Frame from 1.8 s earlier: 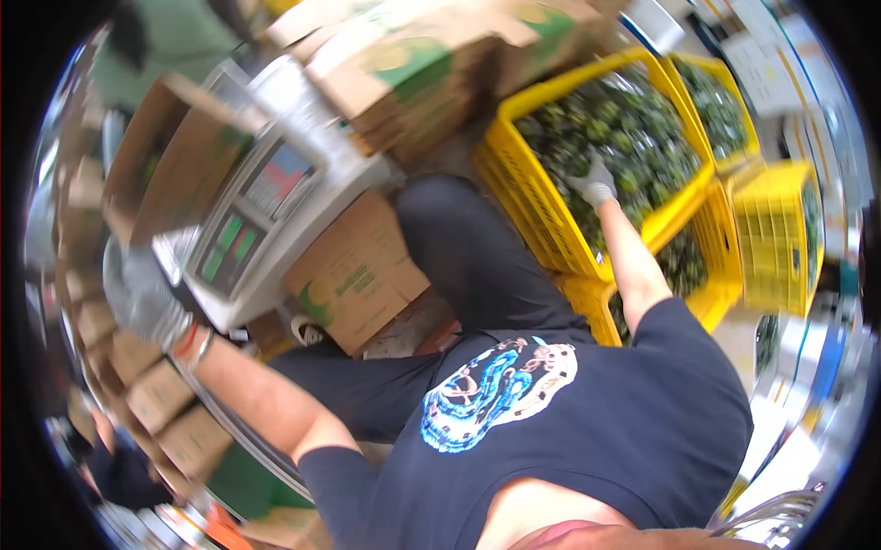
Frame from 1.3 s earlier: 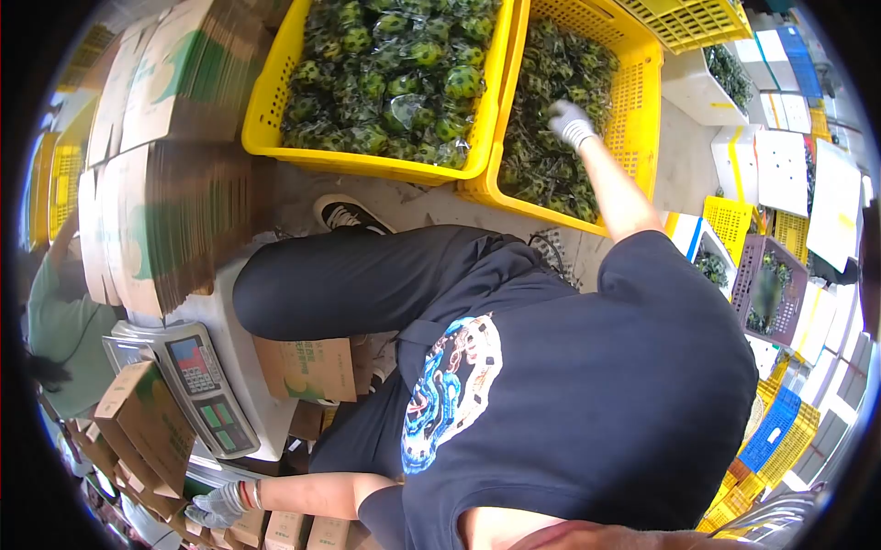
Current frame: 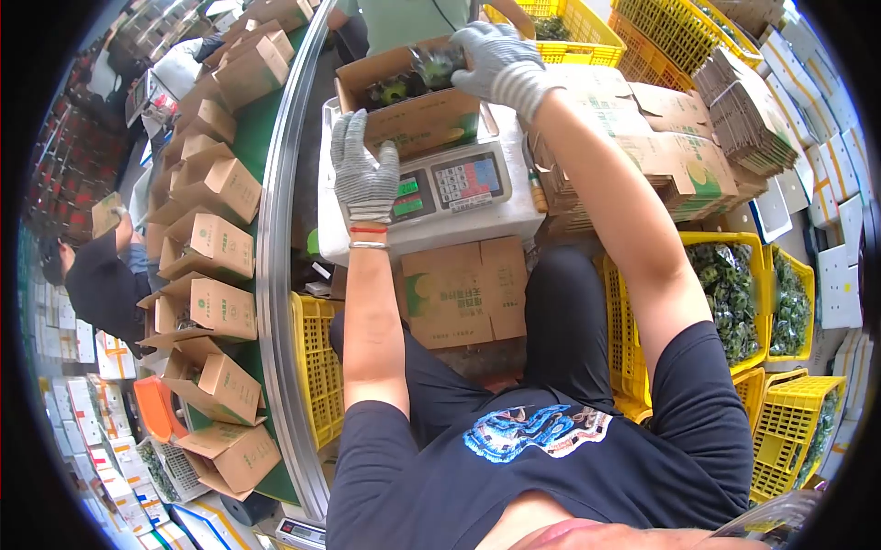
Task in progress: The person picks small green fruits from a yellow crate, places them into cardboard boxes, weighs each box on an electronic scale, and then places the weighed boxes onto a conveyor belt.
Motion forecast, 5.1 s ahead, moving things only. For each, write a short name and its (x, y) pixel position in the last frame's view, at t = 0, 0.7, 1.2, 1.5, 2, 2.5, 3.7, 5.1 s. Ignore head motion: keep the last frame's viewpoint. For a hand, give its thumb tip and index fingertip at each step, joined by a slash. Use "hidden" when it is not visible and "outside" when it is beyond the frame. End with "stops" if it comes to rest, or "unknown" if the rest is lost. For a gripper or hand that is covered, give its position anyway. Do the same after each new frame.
printed cardboard box: (409, 99) (409, 99) (409, 91) (402, 91) (292, 93) (217, 150) (220, 156) (220, 156)
plastic-wrapped green fruit: (435, 65) (382, 93) hidden hidden hidden hidden hidden hidden
left hand: (385, 144)/(364, 115) (340, 135)/(307, 114) (372, 107)/(371, 105) (351, 102)/(366, 109) (276, 189)/(269, 182) (268, 238)/(264, 222) (395, 311)/(391, 304) (440, 313)/(387, 298)
right hand: (461, 58)/(459, 24) (404, 73)/(399, 62) (454, 82)/(449, 46) (455, 119)/(431, 86) (333, 114)/(331, 93) (263, 173)/(260, 131) (504, 302)/(534, 257) (490, 315)/(480, 268)

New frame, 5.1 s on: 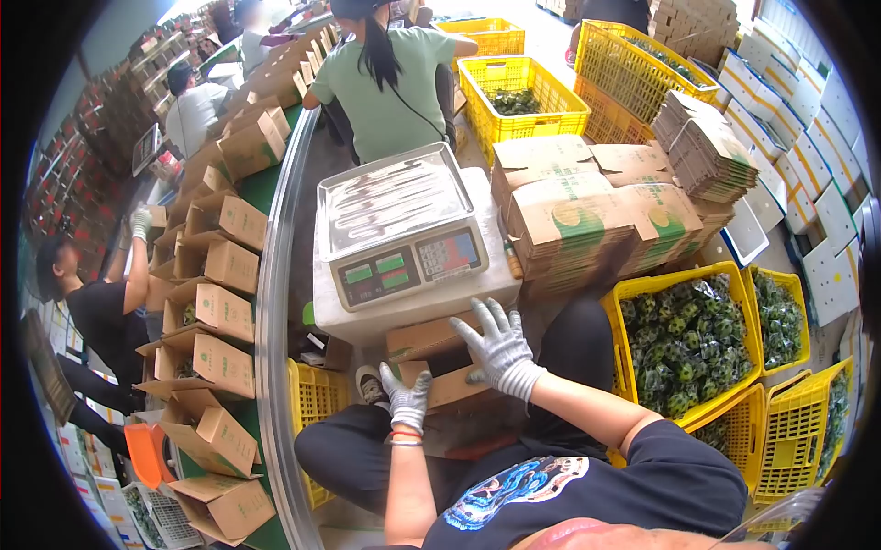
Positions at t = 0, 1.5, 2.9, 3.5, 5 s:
printed cardboard box: (443, 364) (503, 324) (671, 404) (679, 384) (674, 393)
left hand: (429, 374)/(379, 364) (510, 352)/(485, 309) (673, 371)/(670, 371) (676, 366)/(676, 367) (663, 361)/(670, 363)
right hand: (474, 371)/(461, 329) (674, 476)/(689, 477) (728, 446)/(749, 427) (617, 461)/(640, 458) (736, 394)/(747, 371)

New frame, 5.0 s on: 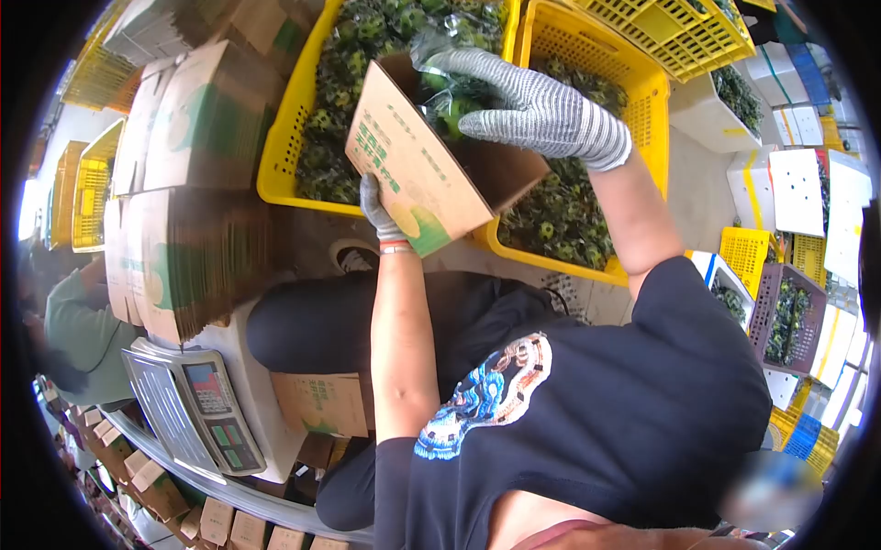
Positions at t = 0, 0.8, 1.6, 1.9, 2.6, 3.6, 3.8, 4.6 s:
printed cardboard box: (434, 158) (391, 146) (374, 153) (386, 150) (302, 134) (158, 436) (166, 442) (166, 442)
handful of wrapped green fruits: (452, 102) (376, 123) hidden hidden hidden hidden hidden hidden
handful of wrapped green fruits: hidden hidden (312, 178) (312, 134) (255, 122) (154, 461) (172, 495) (172, 495)
left hand: (365, 178)/(384, 152) (333, 184)/(357, 143) (321, 198)/(342, 155) (324, 198)/(346, 153) (272, 227)/(271, 178) (179, 496)/(169, 503) (196, 521)/(190, 518) (202, 511)/(192, 512)
right hand: (470, 114)/(445, 62) (545, 208)/(552, 185) (406, 165)/(364, 133) (384, 186)/(352, 170) (371, 238)/(393, 123) (170, 389)/(135, 378) (198, 413)/(172, 402) (172, 503)/(166, 502)

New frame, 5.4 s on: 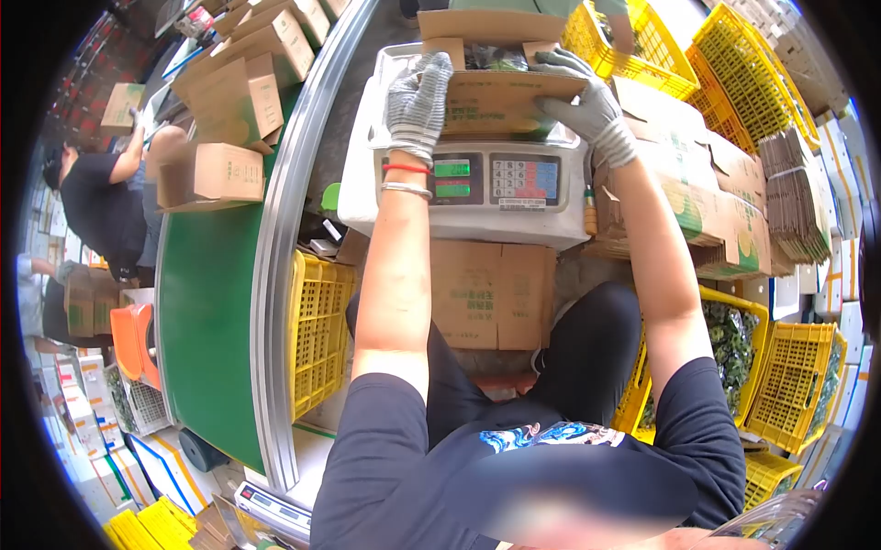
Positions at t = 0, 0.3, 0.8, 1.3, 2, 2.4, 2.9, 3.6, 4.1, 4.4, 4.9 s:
printed cardboard box: (496, 80) (473, 69) (220, 262) (217, 230) stops
printed cardboard box: (489, 296) (489, 296) (489, 296) (489, 296) (495, 307) (501, 315) (469, 279) (514, 298) (507, 302) stops
handful of wrapped green fruits: (496, 58) (466, 52) (209, 252) hidden hidden hidden hidden hidden hidden hidden hidden
left hand: (444, 62)/(449, 62) (384, 75)/(401, 64) (184, 274)/(168, 284) (243, 240)/(197, 257) (459, 302)/(455, 284) (454, 319)/(452, 298) (395, 292)/(393, 276) (453, 304)/(444, 283) (488, 337)/(474, 319) (486, 315)/(463, 294) (475, 296)/(444, 269)
right hand: (540, 109)/(546, 59) (526, 124)/(538, 53) (276, 287)/(269, 206) (476, 308)/(497, 277) (534, 309)/(536, 303) (555, 312)/(549, 307) (554, 294)/(566, 282) (570, 285)/(579, 258) (549, 285)/(567, 262) (538, 320)/(541, 306) (542, 327)/(543, 295)

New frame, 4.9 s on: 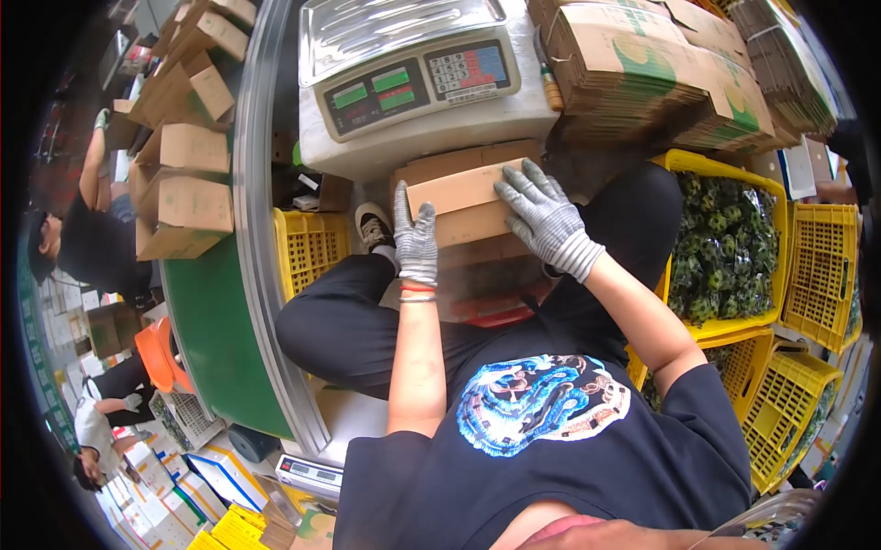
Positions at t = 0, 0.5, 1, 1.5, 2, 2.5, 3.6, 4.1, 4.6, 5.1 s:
printed cardboard box: (465, 203) (473, 205) (476, 206) (549, 226) (782, 278) (719, 291) (715, 282) (717, 281) (722, 286) (706, 313)
handful of wrapped green fruits: hidden hidden hidden hidden hidden hidden hidden hidden (615, 360) (755, 378)
left hand: (428, 202)/(396, 185) (425, 214)/(387, 186) (419, 203)/(379, 169) (526, 244)/(543, 167) (770, 277)/(778, 219) (726, 267)/(720, 258) (719, 256)/(713, 244) (719, 257)/(714, 251) (727, 262)/(719, 249) (719, 274)/(716, 275)
right hand: (514, 220)/(503, 184) (505, 200)/(527, 147) (516, 194)/(535, 147) (680, 373)/(688, 378) (649, 347)/(661, 356) (648, 352)/(652, 350) (615, 338)/(630, 337) (626, 355)/(639, 351) (615, 366)/(616, 355) (758, 396)/(762, 369)

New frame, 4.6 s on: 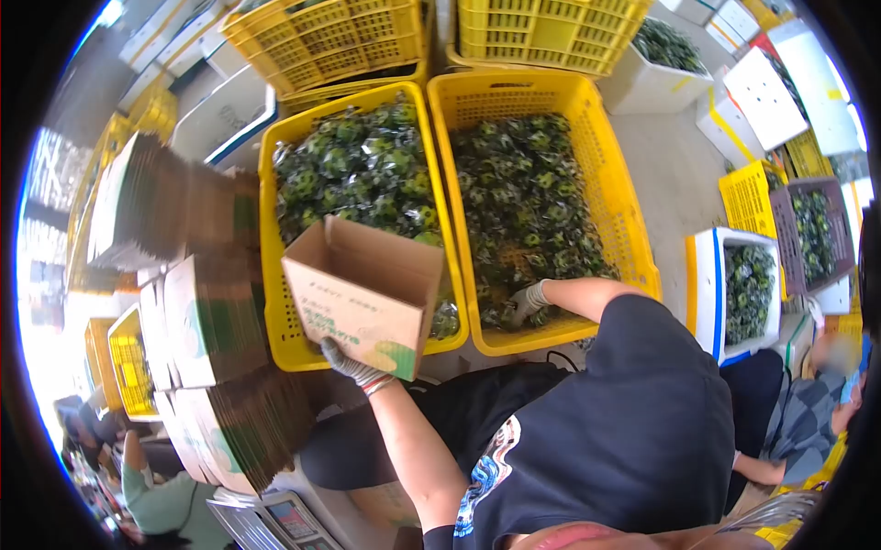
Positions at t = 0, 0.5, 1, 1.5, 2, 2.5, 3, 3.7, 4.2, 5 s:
printed cardboard box: (365, 296) (403, 304) (351, 326) (346, 317) (388, 297) (398, 308) (347, 341) (352, 269) (284, 506) outside
handful of wrapped green fruits: (512, 315) (433, 275) (368, 330) (365, 318) (407, 308) hidden hidden hidden hidden hidden
handful of wrapped green fruits: hidden hidden hidden (488, 280) (516, 231) (400, 318) (359, 337) hidden hidden hidden
handful of wrapped green fruits: hidden hidden hidden hidden hidden hidden hidden (463, 198) (321, 452) outside
left hand: (328, 340)/(331, 309) (347, 333)/(359, 302) (332, 358)/(342, 320) (335, 340)/(345, 305) (332, 343)/(337, 314) (334, 352)/(339, 316) (342, 359)/(346, 331) (338, 324)/(329, 309) (296, 536)/(269, 514) outside
right hand: (515, 324)/(510, 306) (453, 273)/(425, 238) (502, 278)/(491, 234) (487, 293)/(487, 260) (503, 243)/(499, 220) (412, 310)/(383, 265) (474, 245)/(467, 225) (431, 232)/(418, 205) outside outside

